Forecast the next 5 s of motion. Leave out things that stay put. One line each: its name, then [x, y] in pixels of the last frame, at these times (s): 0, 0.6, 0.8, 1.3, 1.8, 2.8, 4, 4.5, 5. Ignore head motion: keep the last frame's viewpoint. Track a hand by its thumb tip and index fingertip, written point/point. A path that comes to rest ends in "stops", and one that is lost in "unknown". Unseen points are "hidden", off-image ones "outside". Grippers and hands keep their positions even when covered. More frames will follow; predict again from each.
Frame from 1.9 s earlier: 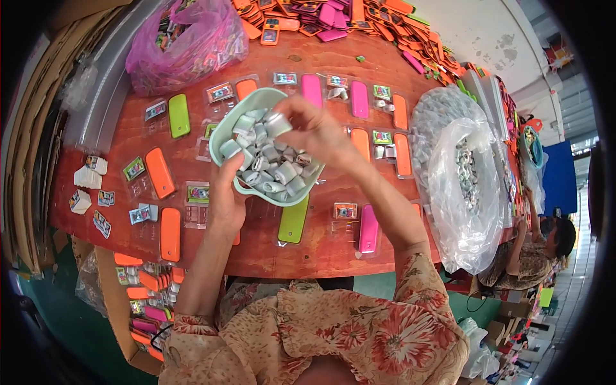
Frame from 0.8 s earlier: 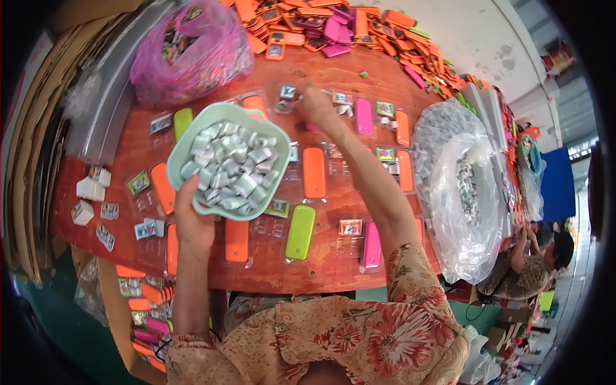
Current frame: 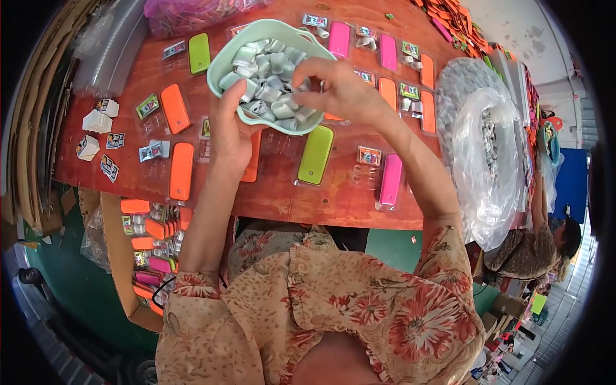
mint green plastic basket of small rolls: [270, 77] [281, 78] [254, 80] [277, 109] [302, 116] [203, 113] [179, 120] [158, 129] [180, 117]
small gray-white roll: hidden [303, 108] [363, 98] [361, 171] hidden hidden [345, 177] hidden hidden
pair of small gray-white rolls: hidden hidden hidden hidden hidden hidden [261, 53] [236, 76] [235, 80]
left hand: [239, 84]/[251, 74] [247, 83]/[259, 73] [215, 90]/[224, 80] [237, 116]/[246, 102] [275, 129]/[266, 100] [168, 132]/[174, 116] [145, 148]/[151, 131] [128, 160]/[134, 143] [156, 137]/[158, 121]
right hand: [303, 102]/[304, 90] [309, 108]/[307, 96] [369, 105]/[364, 97] [368, 180]/[373, 167] [323, 153]/[323, 126] [299, 143]/[284, 128] [264, 69]/[256, 54] [249, 80]/[242, 63] [210, 108]/[198, 95]

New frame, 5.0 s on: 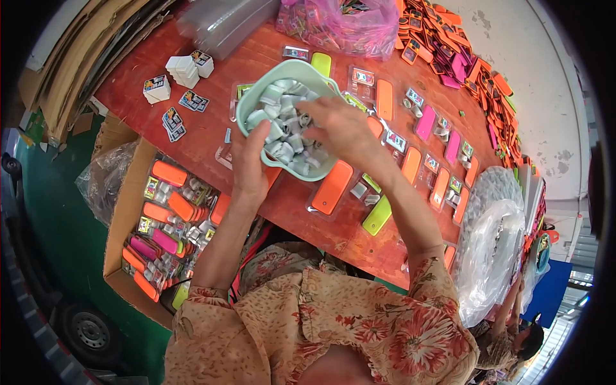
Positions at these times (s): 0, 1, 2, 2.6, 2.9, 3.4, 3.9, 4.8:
mint green plastic basket of small rolls: [291, 119] [259, 112] [255, 111] [229, 117] [225, 120] [229, 112] [217, 116] [159, 139]
pair of small gray-white rolls: hidden [372, 78] [364, 90] stops
pair of small gray-white rolls: hidden hidden hidden [316, 59] [298, 63] stops
left hand: [260, 123]/[262, 108] [223, 122]/[231, 109] [225, 126]/[229, 111] [192, 135]/[198, 122] [189, 139]/[195, 125] [206, 127]/[201, 109] [184, 130]/[183, 114] [128, 167]/[135, 154]
right hand: [317, 126]/[313, 108] [373, 80]/[371, 72] [276, 137]/[271, 120] [309, 73]/[310, 59] [305, 64]/[303, 51] [271, 131]/[276, 115] [260, 142]/[249, 136] [264, 109]/[255, 98]

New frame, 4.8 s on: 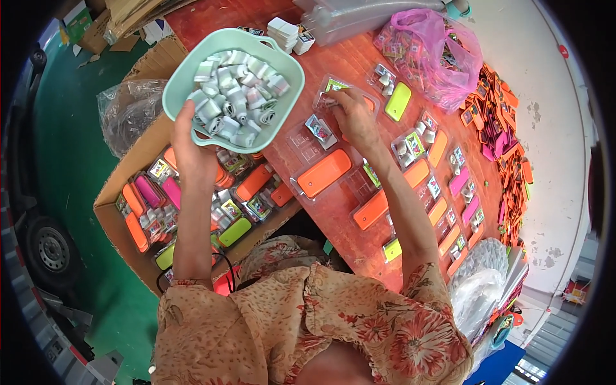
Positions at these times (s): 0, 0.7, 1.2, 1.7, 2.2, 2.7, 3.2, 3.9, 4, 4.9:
mint green plastic basket of small rolls: [234, 90] [250, 101] [270, 109] [259, 98] [240, 102] [313, 118] [318, 112] [354, 132] [365, 142] [472, 319]
pair of small gray-white rolls: hidden hidden hidden [310, 98] [302, 136] hidden hidden hidden hidden [337, 161]
pair of small gray-white rolls: hidden hidden hidden hidden hidden hidden [378, 173] hidden hidden [379, 194]
left hand: [188, 103]/[197, 93] [211, 112]/[210, 97] [240, 117]/[233, 99] [220, 104]/[221, 89] [197, 114]/[202, 100] [276, 121]/[270, 99] [280, 108]/[284, 95] [328, 118]/[333, 111] [341, 126]/[346, 121] [384, 277]/[391, 272]
right hand: [337, 109]/[334, 95] [334, 133]/[335, 130] [325, 118]/[324, 110] [320, 105]/[322, 93] [310, 146]/[317, 136] [311, 156]/[310, 127] [376, 180]/[385, 168] [364, 214]/[382, 201] [356, 224]/[376, 208] [460, 326]/[464, 326]

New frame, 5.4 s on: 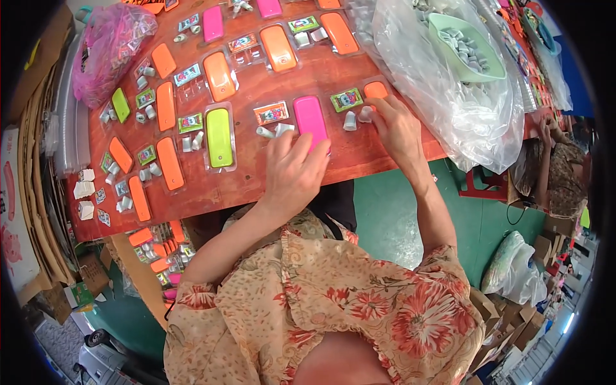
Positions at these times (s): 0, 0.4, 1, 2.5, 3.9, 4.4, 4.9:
left hand: [324, 160]/[324, 145] [344, 151]/[342, 130] [343, 149]/[338, 132] [266, 149]/[260, 135] [275, 156]/[268, 142] [274, 154]/[269, 141] [295, 70]/[302, 53]
right hand: [374, 117]/[373, 109] [369, 121]/[368, 111] [348, 128]/[351, 117] [293, 133]/[297, 125] [285, 135]/[281, 120] [285, 138]/[283, 134] [328, 39]/[333, 36]

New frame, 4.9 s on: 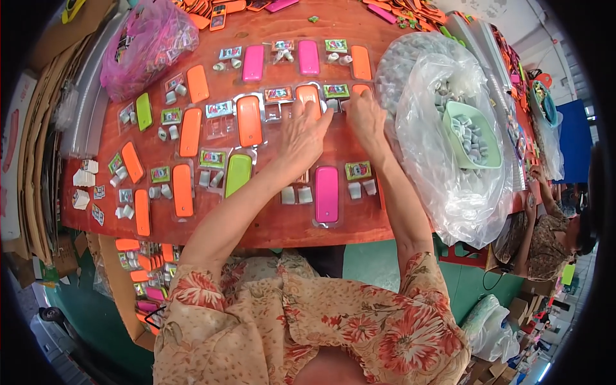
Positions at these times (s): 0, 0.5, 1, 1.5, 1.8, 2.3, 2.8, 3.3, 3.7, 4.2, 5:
left hand: [319, 130]/[328, 115] [327, 116]/[328, 107] [333, 109]/[331, 111] [334, 110]/[333, 109] [319, 85]/[319, 78] [324, 68]/[329, 57] [299, 49]/[302, 44] [269, 59]/[274, 54] [284, 62]/[280, 56] [276, 56]/[274, 59] [283, 61]/[280, 63]
right hand: [353, 104]/[357, 102] [352, 106]/[353, 102] [355, 107]/[354, 106] [352, 62]/[349, 58] [350, 61]/[349, 59] [347, 68]/[349, 65] [337, 64]/[339, 63] [311, 54]/[311, 48] [296, 57]/[297, 55] [298, 57]/[300, 55] [300, 58]/[301, 60]

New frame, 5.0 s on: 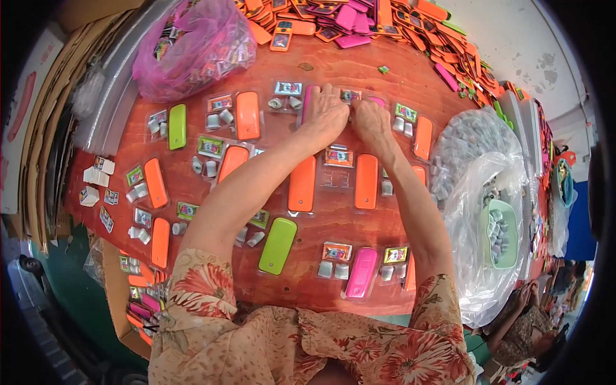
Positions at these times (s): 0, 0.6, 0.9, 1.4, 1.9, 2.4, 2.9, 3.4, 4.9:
pair of small gray-white rolls: [204, 167] [204, 167] [204, 167] [204, 167] [204, 167] [204, 167] [205, 168] [213, 167] [229, 167]
pair of small gray-white rolls: [219, 119] [219, 119] [219, 119] [219, 119] [223, 122] [230, 122] [237, 117] [237, 117] hidden
left hand: [341, 112]/[337, 112] [274, 88]/[280, 87] [279, 99]/[280, 102] [286, 100]/[285, 102] [214, 96]/[214, 97] [218, 126]/[223, 126] [223, 122]/[228, 121] [204, 110]/[207, 108] [150, 134]/[150, 130]
right hand: [358, 111]/[358, 113] [302, 105]/[304, 95] [302, 110]/[306, 105] [306, 103]/[308, 101] [243, 113]/[243, 105] [246, 112]/[249, 107] [229, 156]/[227, 149] [229, 160]/[230, 156] [171, 128]/[169, 119]

